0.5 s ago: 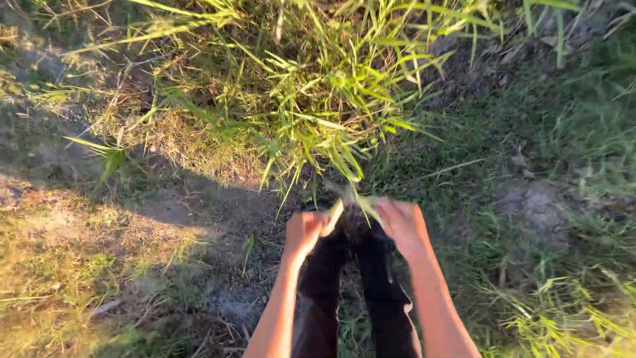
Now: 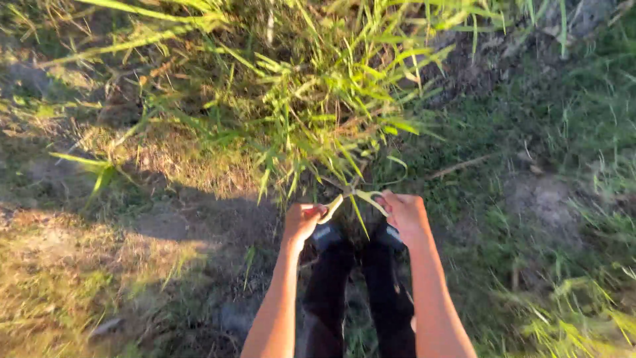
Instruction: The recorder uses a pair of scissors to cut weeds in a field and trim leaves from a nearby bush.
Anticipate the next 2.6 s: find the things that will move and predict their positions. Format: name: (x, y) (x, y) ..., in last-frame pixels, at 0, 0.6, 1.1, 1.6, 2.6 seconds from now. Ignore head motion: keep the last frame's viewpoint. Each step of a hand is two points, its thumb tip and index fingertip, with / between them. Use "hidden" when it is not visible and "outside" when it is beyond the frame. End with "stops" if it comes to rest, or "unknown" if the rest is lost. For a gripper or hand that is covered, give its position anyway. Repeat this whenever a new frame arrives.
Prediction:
garden shears with pale yellow handles: (351, 192) (337, 171) (336, 201) (313, 207) (248, 170)
left hand: (328, 210)/(327, 209) (331, 201)/(329, 203) (306, 221)/(305, 216) (284, 224)/(285, 222) (249, 203)/(250, 201)
right hand: (386, 193)/(382, 206) (371, 194)/(364, 192) (383, 210)/(372, 217) (356, 198)/(350, 205) (276, 173)/(275, 178)

